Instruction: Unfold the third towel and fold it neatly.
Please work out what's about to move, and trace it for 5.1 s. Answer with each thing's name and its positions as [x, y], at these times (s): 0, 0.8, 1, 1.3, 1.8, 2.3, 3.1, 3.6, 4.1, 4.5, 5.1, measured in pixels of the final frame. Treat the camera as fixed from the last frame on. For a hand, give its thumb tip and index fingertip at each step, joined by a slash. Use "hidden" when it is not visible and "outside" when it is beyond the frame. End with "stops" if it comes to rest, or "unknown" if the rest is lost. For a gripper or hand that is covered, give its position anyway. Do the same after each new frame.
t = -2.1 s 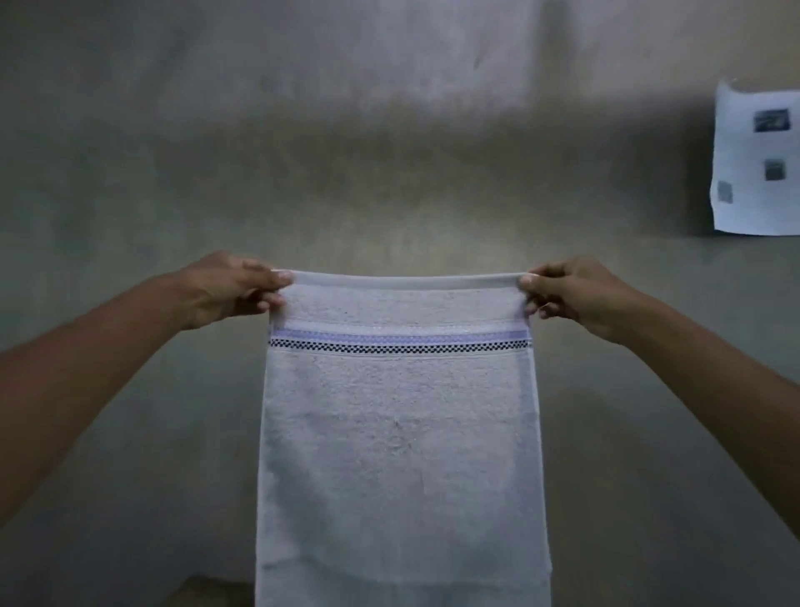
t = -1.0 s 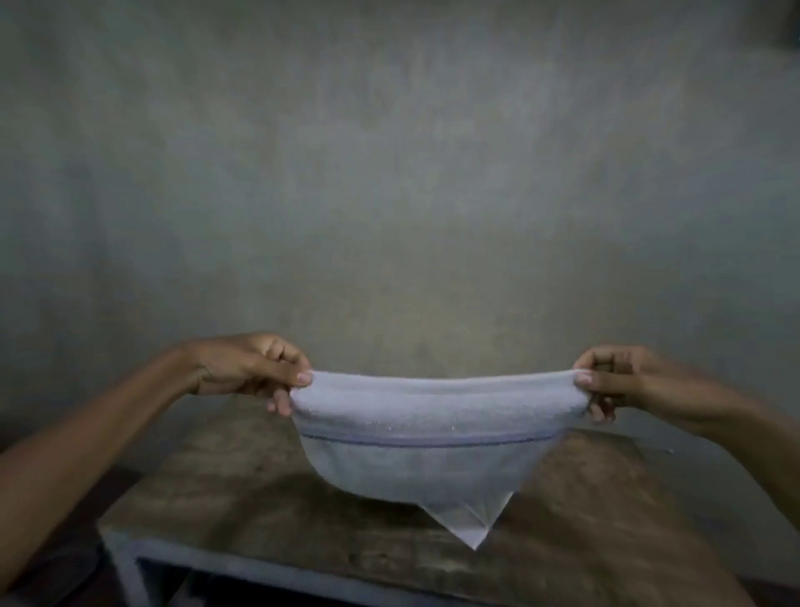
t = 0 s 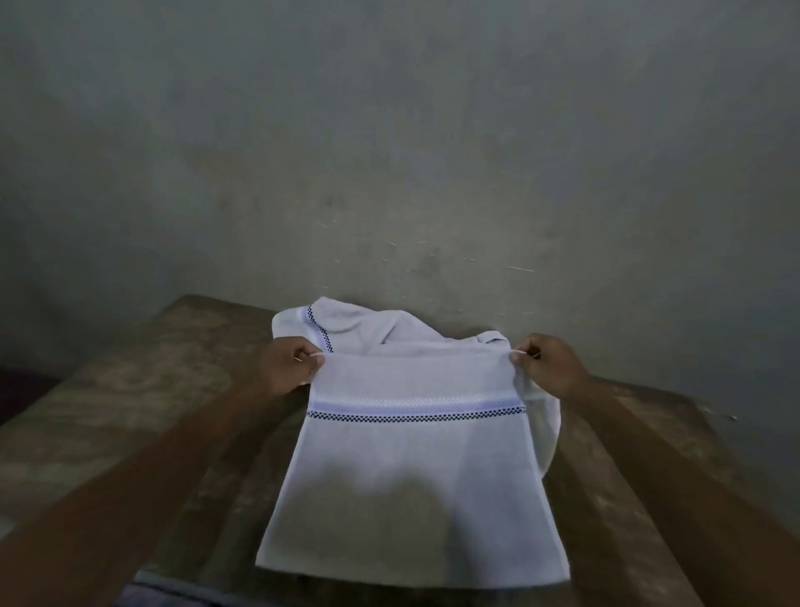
white towel with lavender and checkered stripe: [416, 469] [421, 449] [429, 445] [436, 457] [442, 470] [453, 447] [430, 362] [448, 429] [452, 425] [458, 467] [489, 448]
left hand: [320, 358]/[317, 367] [335, 357]/[331, 357] [329, 348]/[326, 348] [442, 372]/[432, 329] [513, 368]/[504, 349] [427, 326]/[425, 325] [191, 158]/[194, 137] [213, 199]/[238, 180] [230, 209]/[231, 206] [260, 228]/[254, 235] [291, 256]/[298, 231]
right hand: [513, 356]/[516, 361] [509, 331]/[502, 335] [530, 317]/[523, 323] [539, 333]/[532, 340] [539, 349]/[526, 348] [566, 310]/[560, 319] [713, 212]/[701, 235] [763, 211]/[735, 230] [728, 256]/[707, 273] [719, 277]/[700, 292] [769, 313]/[763, 332]

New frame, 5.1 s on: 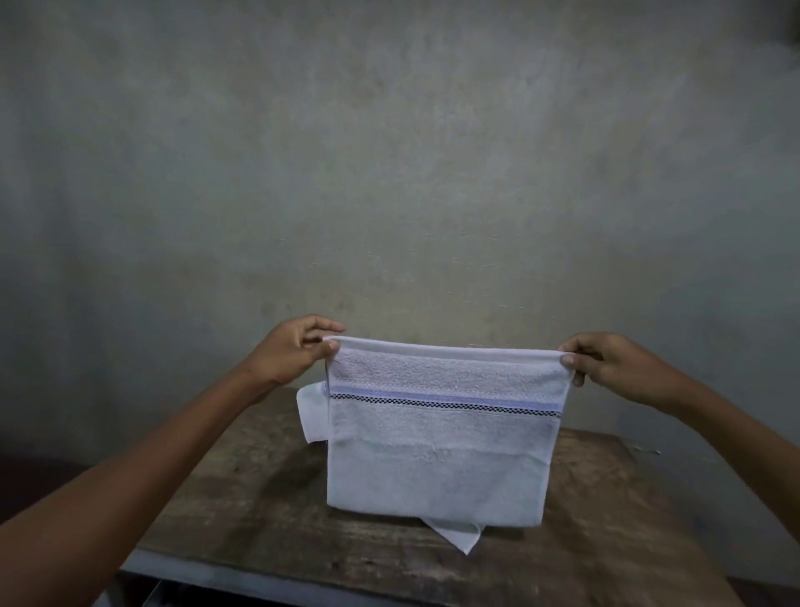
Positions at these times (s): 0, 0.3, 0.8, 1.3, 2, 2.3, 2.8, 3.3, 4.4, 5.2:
white towel with lavender and checkered stripe: [441, 434] [458, 451] [479, 429] [462, 564] [448, 549] [452, 522] [466, 437] [486, 443] [471, 543] [476, 547]
left hand: [339, 344]/[343, 331] [352, 347]/[358, 344] [367, 421]/[368, 416] [365, 517]/[369, 518] [362, 498]/[367, 492] [365, 467]/[365, 468] [370, 390]/[377, 387] [395, 407]/[402, 403] [454, 520]/[440, 491] [378, 533]/[364, 541]
right hand: [562, 358]/[560, 366] [564, 355]/[563, 360] [604, 430]/[600, 435] [566, 529]/[563, 535] [528, 513]/[524, 514] [541, 476]/[541, 484] [579, 419]/[578, 418] [596, 432]/[591, 431] [468, 514]/[475, 490] [409, 479]/[402, 462]

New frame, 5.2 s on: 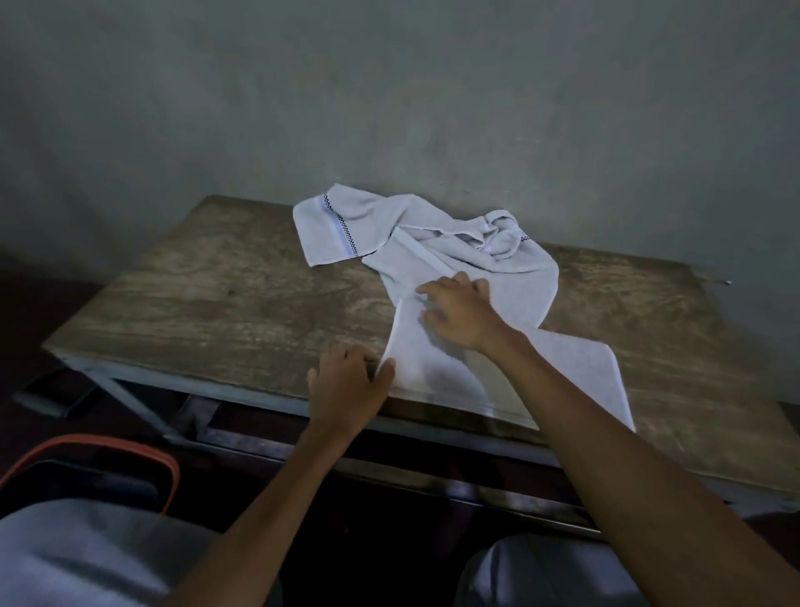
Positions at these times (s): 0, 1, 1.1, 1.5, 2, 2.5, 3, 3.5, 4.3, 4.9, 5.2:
white towel with lavender and checkered stripe: [500, 375] [499, 370] [512, 373] [567, 357] [566, 371] [561, 379] [590, 386] [589, 382] [590, 383] [596, 385] [602, 386]
left hand: [389, 359]/[375, 365] [414, 362]/[409, 357] [430, 364]/[429, 354] [593, 393]/[591, 384] [627, 429]/[620, 425] [553, 349]/[555, 318] [573, 412]/[540, 383] [571, 417]/[564, 422] [564, 400]/[553, 420] [649, 393]/[635, 359] [643, 386]/[633, 356]
right hand: [426, 305]/[418, 287] [464, 285]/[460, 282] [488, 286]/[481, 284] [593, 307]/[595, 306] [607, 341]/[611, 335] [588, 366]/[593, 342] [602, 354]/[583, 323] [588, 378]/[603, 345] [594, 377]/[603, 344] [678, 433]/[674, 439] [651, 429]/[653, 414]

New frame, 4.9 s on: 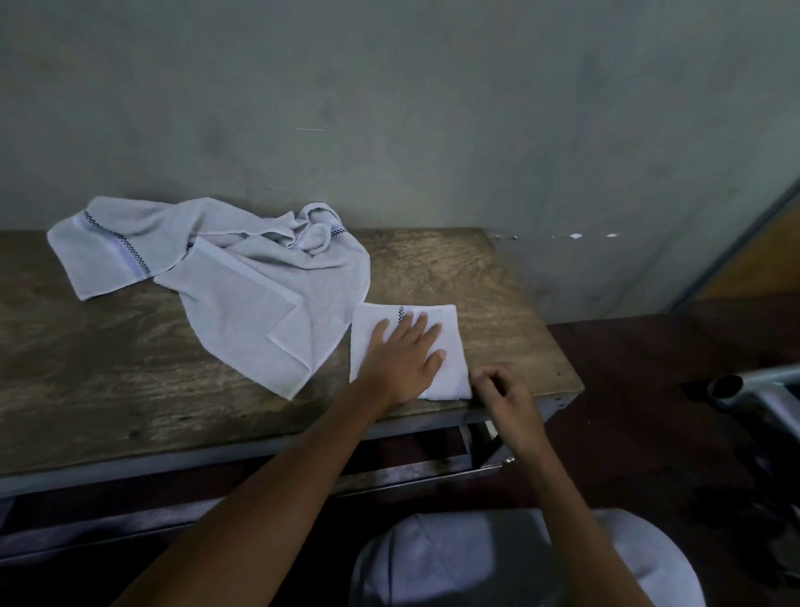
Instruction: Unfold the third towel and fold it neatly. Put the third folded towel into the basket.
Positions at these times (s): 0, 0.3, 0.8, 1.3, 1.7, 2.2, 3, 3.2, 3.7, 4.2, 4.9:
white towel with lavender and checkered stripe: [408, 352] [409, 352] [408, 352] [410, 352] [409, 352] [402, 354] [345, 344] [189, 356] outside outside outside
left hand: [444, 347]/[437, 320] [437, 343]/[436, 318] [436, 343]/[434, 313] [437, 343]/[435, 313] [437, 348]/[435, 320] [379, 356]/[362, 334] [312, 331]/[283, 299] [146, 355]/[102, 323] outside outside outside
right hand: [471, 374]/[468, 380] [448, 378]/[451, 364] [445, 389]/[451, 382] [447, 389]/[452, 396] [460, 376]/[468, 394] [434, 339]/[453, 313] [386, 327]/[384, 334] [249, 309]/[270, 302] outside outside outside

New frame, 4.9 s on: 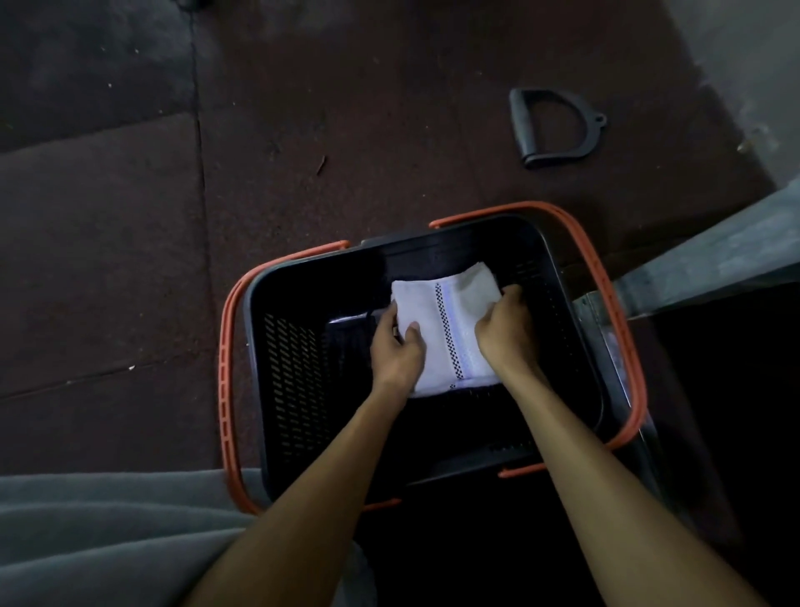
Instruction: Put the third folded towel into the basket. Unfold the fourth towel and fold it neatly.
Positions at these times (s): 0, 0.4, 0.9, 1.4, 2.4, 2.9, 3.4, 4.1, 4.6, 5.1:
white towel with lavender and checkered stripe: [448, 333] [441, 332] [450, 332] [491, 521] hidden hidden hidden hidden hidden hidden
left hand: [414, 324]/[404, 301] [416, 321]/[409, 294] [432, 326]/[414, 297] [792, 237]/[669, 215] unknown
right hand: [497, 309]/[504, 296] [463, 342]/[474, 292] [466, 324]/[483, 281] outside unknown

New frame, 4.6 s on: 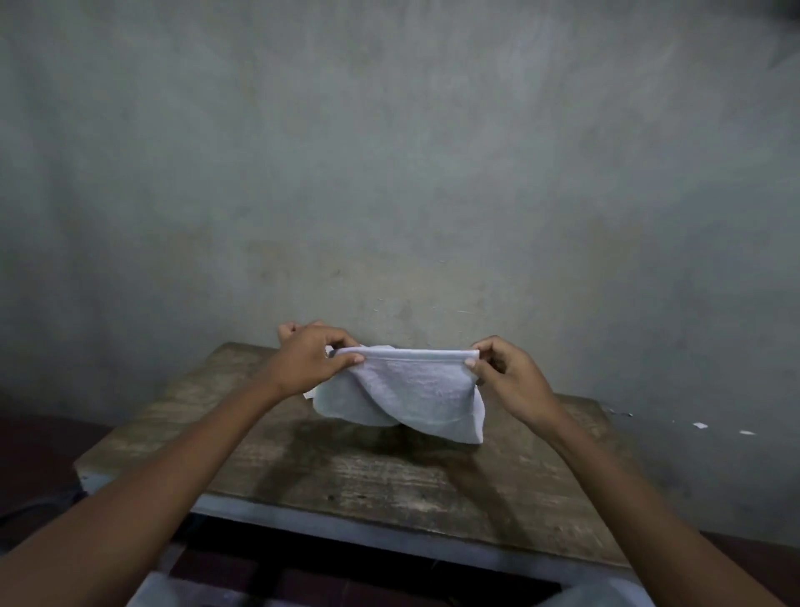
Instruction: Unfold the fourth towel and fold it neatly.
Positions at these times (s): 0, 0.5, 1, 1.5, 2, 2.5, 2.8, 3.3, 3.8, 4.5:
white towel with lavender and checkered stripe: [410, 392] [432, 373] [449, 301] [453, 319] [455, 337] [444, 425] [441, 440] [441, 449] [441, 448] [455, 391]
left hand: [366, 355]/[356, 363] [342, 328]/[348, 327] [355, 173]/[351, 176] [350, 115]/[353, 108] [377, 161]/[375, 162] [381, 354]/[382, 354] [364, 457]/[367, 458] [362, 496]/[366, 483] [358, 476]/[359, 478] [373, 318]/[371, 317]
right hand: [468, 359]/[469, 363] [525, 320]/[533, 328] [601, 173]/[603, 174] [623, 125]/[628, 122] [581, 185]/[585, 183] [544, 368]/[546, 372] [532, 480]/[531, 478] [529, 508]/[525, 503] [526, 508]/[523, 509] [571, 347]/[564, 341]

